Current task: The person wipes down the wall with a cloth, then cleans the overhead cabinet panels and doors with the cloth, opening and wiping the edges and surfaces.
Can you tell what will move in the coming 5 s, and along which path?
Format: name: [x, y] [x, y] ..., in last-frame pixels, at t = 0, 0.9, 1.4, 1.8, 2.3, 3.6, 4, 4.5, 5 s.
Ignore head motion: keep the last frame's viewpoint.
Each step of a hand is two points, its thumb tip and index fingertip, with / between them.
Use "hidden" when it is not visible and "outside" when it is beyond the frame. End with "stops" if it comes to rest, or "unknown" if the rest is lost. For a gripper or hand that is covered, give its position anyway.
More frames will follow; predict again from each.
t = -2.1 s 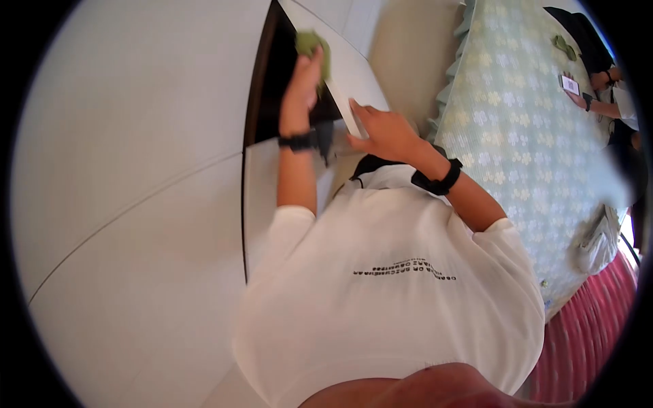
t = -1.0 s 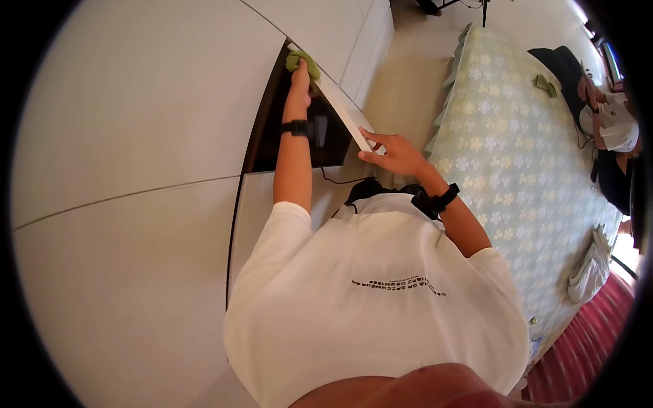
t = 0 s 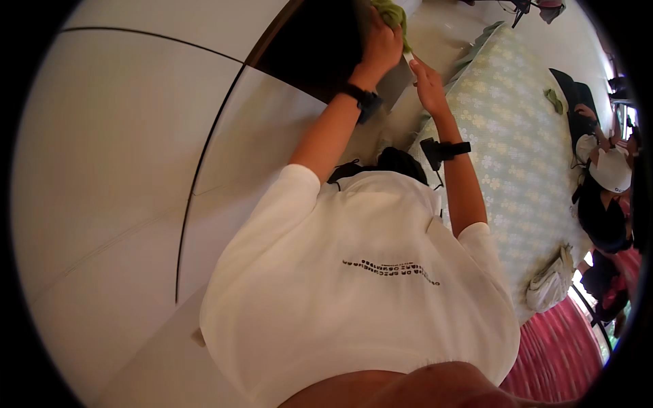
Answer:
green cloth: [391, 14] [382, 39] [390, 75] [386, 68] [385, 62] [329, 78] [341, 87] [335, 63] [344, 63]
white cabinet door: [406, 49] [356, 69] [382, 59] [384, 55] [363, 47] [305, 64] [312, 61] [320, 49] [321, 49]
left hand: [397, 22]/[383, 11] [398, 55]/[396, 49] [396, 73]/[394, 70] [398, 79]/[393, 66] [388, 73]/[386, 73] [337, 85]/[339, 84] [348, 96]/[345, 92] [335, 71]/[345, 73] [345, 63]/[356, 68]
right hand: [412, 62]/[408, 53] [409, 60]/[399, 64] [417, 66]/[406, 67] [418, 63]/[407, 63] [402, 59]/[393, 60] [326, 61]/[321, 56] [337, 60]/[331, 56] [346, 55]/[344, 49] [347, 55]/[346, 46]

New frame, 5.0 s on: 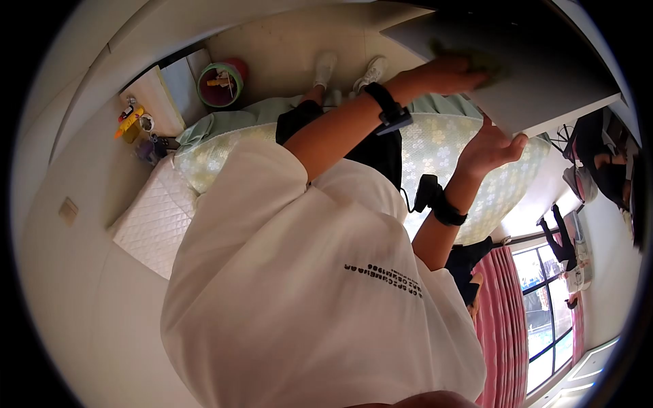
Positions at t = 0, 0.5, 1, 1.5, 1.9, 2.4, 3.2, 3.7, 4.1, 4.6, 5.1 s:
green cloth: [480, 64] [481, 66] [450, 86] [484, 121] [472, 90] [279, 59] outside [516, 78] [373, 134] [277, 210] [213, 173]
white cabinet door: [515, 69] [514, 72] [511, 88] [504, 83] [495, 44] [520, 44] [524, 35] stops
white cabinet door: [256, 12] [256, 12] [256, 12] [256, 12] [256, 12] [256, 12] outside [238, 7] [231, 32] [218, 50] [218, 81]
left hand: [485, 75]/[477, 78] [486, 78]/[491, 73] [473, 92]/[479, 82] [483, 138]/[467, 138] [472, 102]/[452, 100] [286, 88]/[305, 52] [358, 4]/outside [367, 23]/[361, 0] [314, 112]/[314, 112] [248, 183]/[252, 182] [230, 221]/[189, 166]
right hand: [525, 138]/[523, 101] [525, 145]/[521, 107] [519, 176]/[519, 138] [516, 180]/[519, 146] [509, 71]/[513, 58] [498, 2]/outside [356, 27]/outside [501, 80]/[503, 61] [374, 150]/[392, 144] [276, 223]/[281, 206] [216, 190]/[221, 165]

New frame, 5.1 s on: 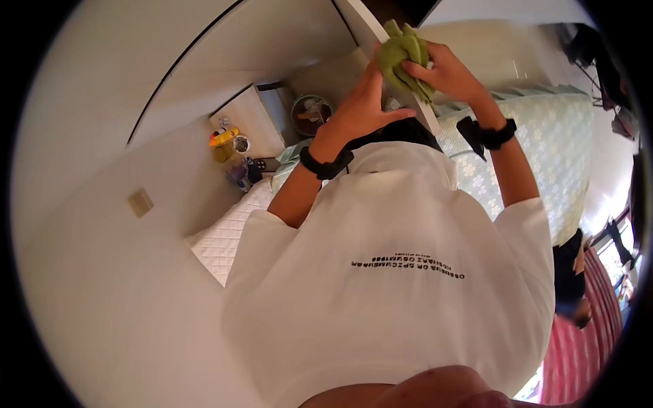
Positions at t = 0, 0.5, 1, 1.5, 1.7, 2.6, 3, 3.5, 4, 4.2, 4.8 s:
green cloth: [403, 58] [447, 94] [448, 99] [408, 88] [404, 95] [382, 89] [372, 87] [380, 123] [365, 135] [362, 130] [374, 155]
white cabinet door: [369, 36] [373, 30] [401, 56] [339, 19] [336, 21] [338, 58] [329, 20] [326, 30] [332, 40] stops
left hand: [412, 120]/[384, 47] [425, 106]/[401, 40] [388, 52]/[398, 25] [373, 56]/[379, 39] [369, 56]/[366, 41] [381, 158]/[404, 144] [365, 100]/[384, 73] [369, 121]/[390, 109] [342, 117]/[364, 132] [332, 105]/[352, 116] [369, 141]/[390, 139]
right hand: [408, 69]/[406, 57] [448, 106]/[451, 90] [455, 117]/[463, 99] [415, 96]/[431, 71] [408, 110]/[417, 95] [384, 142]/[386, 132] [368, 99]/[384, 79] [367, 141]/[388, 113] [393, 158]/[391, 136] [377, 156]/[380, 136] [382, 143]/[405, 118]

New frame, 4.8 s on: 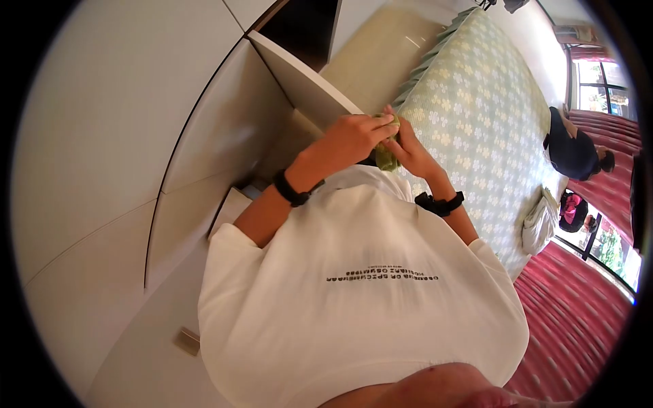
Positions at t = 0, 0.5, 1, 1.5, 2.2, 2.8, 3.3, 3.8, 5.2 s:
green cloth: [387, 151] [352, 100] [336, 83] [337, 101] [319, 70] [273, 45] [315, 75] [289, 58] outside
white cabinet door: [304, 87] [303, 84] [282, 76] [306, 121] [300, 98] [283, 108] [308, 106] [297, 107] [309, 92]
left hand: [379, 140]/[393, 126] [350, 107]/[335, 100] [345, 84]/[340, 68] [326, 81]/[319, 64] [328, 109]/[313, 81] [346, 107]/[299, 79] [369, 107]/[332, 99] [369, 115]/[319, 105] [343, 100]/[309, 60]
right hand: [385, 140]/[386, 113] [358, 107]/[359, 77] [354, 116]/[363, 83] [353, 130]/[351, 95] [350, 109]/[325, 79] [292, 66]/[262, 40] [304, 77]/[294, 51] [265, 44]/[271, 48] outside

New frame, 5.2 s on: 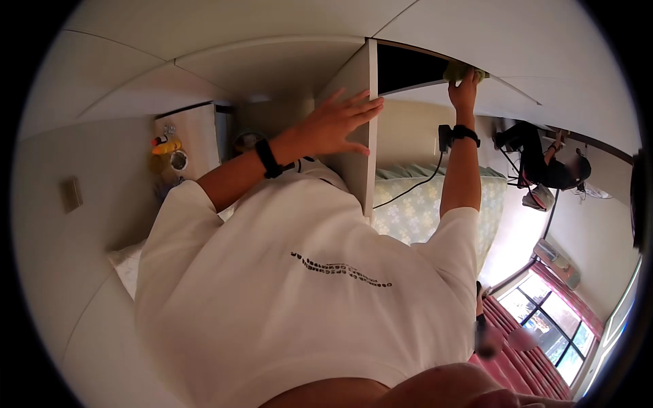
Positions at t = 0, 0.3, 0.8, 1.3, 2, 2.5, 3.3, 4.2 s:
green cloth: [461, 71] [411, 64] [517, 191] [408, 171] [424, 122] [430, 104] [413, 69] [284, 63]
white cabinet door: [352, 122] [373, 119] [394, 130] [391, 117] [398, 87] [390, 76] [375, 98] [375, 98]
white cabinet door: [265, 69] [265, 69] [265, 69] [265, 69] [265, 69] [265, 69] [265, 69] [253, 75]
left hand: [366, 154]/[381, 107] [378, 157]/[385, 111] [398, 118]/[417, 103] [410, 116]/[436, 108] [423, 90]/[439, 74] [418, 92]/[431, 75] [194, 77]/[186, 61] [194, 76]/[188, 62]
right hand: [450, 79]/[468, 67] [411, 72]/[420, 53] [519, 179]/[521, 190] [429, 150]/[451, 147] [439, 94]/[467, 90] [439, 79]/[466, 70] [451, 70]/[443, 55] [308, 64]/[311, 48]

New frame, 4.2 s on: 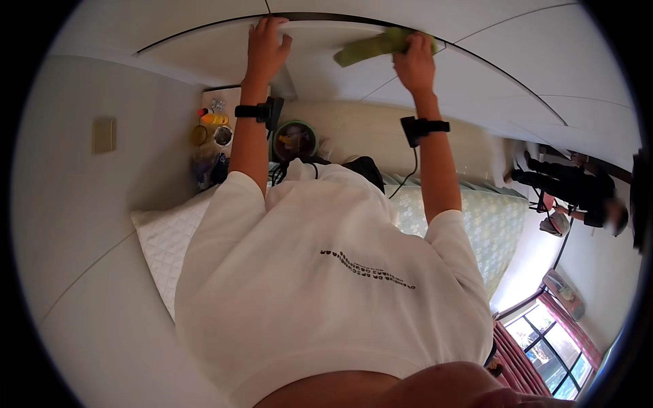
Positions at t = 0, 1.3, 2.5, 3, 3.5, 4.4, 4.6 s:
green cloth: [380, 46] [431, 51] [357, 56] [430, 51] [413, 49] [467, 76] [484, 87]
white cabinet door: [332, 56] [354, 81] [371, 75] [347, 73] [338, 65] stops
left hand: [288, 35]/[286, 20] [301, 81]/[291, 69] [302, 78]/[287, 70] [291, 70]/[274, 62] [279, 54]/[273, 41] [314, 36]/[301, 20] [346, 15]/outside
right hand: [401, 52]/[408, 39] [416, 58]/[429, 47] [319, 76]/[313, 64] [409, 57]/[411, 39] [409, 63]/[404, 52] [474, 71]/[484, 67] [486, 79]/[493, 73]

